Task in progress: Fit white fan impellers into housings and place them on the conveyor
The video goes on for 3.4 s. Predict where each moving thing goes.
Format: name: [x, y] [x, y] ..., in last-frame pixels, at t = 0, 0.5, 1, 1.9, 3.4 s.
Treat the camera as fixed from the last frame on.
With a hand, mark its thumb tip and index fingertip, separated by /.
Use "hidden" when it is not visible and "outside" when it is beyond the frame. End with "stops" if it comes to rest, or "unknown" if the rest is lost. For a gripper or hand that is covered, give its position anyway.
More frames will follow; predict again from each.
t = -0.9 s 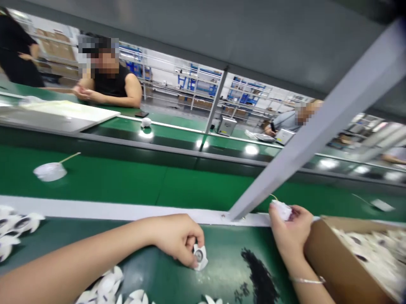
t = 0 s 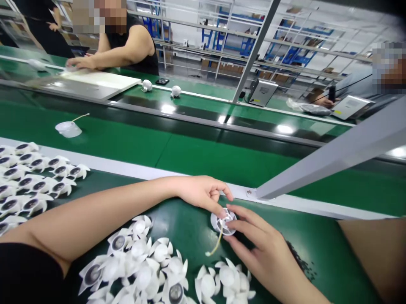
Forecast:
round white housing with wire: [224, 221] [229, 228] [235, 169] stops
white fan impeller: [227, 274] [227, 274] [228, 273] [224, 214] [218, 208]
left hand: [228, 222]/[233, 204] [240, 223]/[230, 207] [222, 291]/[243, 275] [218, 228]/[230, 215] [228, 199]/[210, 203]
right hand: [231, 234]/[224, 228] [241, 233]/[232, 225] [275, 259]/[271, 268] [279, 268]/[268, 274] [250, 226]/[249, 232]

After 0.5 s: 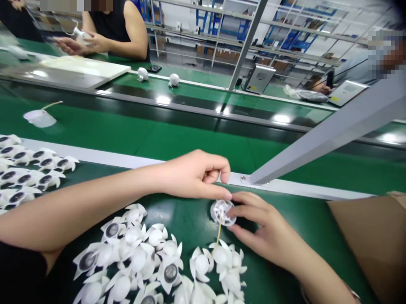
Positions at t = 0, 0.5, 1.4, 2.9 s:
round white housing with wire: [223, 212] [228, 156] stops
white fan impeller: [221, 254] [221, 252] [217, 200] [211, 194]
left hand: [230, 205]/[222, 191] [215, 268]/[235, 253] [211, 212]/[224, 200] [221, 185]/[204, 190]
right hand: [233, 216]/[224, 209] [266, 237]/[261, 246] [269, 245]/[259, 251] [242, 209]/[241, 214]

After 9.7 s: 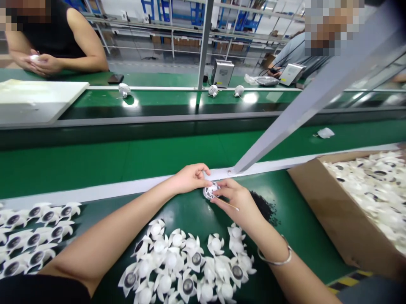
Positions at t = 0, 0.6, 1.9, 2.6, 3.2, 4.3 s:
round white housing with wire: [211, 191] [217, 141] stops
white fan impeller: [216, 245] [216, 246] [212, 198] stops
round white housing with wire: [325, 133] [325, 133] [325, 133] [325, 133] hidden [233, 203]
left hand: [214, 184]/[210, 177] [207, 239]/[221, 253] [210, 203]/[216, 196] [209, 201]/[214, 196] [210, 203]/[216, 195] [213, 188]/[214, 179]
right hand: [214, 199]/[212, 196] [259, 215]/[255, 215] [218, 197]/[215, 199] [216, 195]/[216, 198] [262, 175]/[264, 175] [226, 212]/[232, 201]

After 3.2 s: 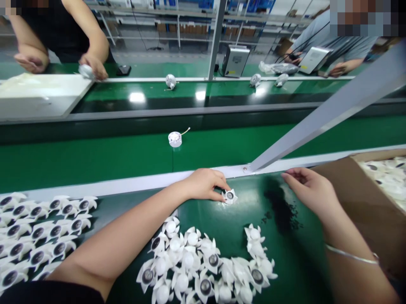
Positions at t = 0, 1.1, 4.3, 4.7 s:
round white housing with wire: hidden [256, 208] [189, 130] [189, 130]
left hand: [225, 201]/[232, 193] [230, 186]/[230, 176] [221, 165]/[215, 158] unknown
right hand: [283, 174]/[284, 173] [245, 213]/[253, 201] unknown

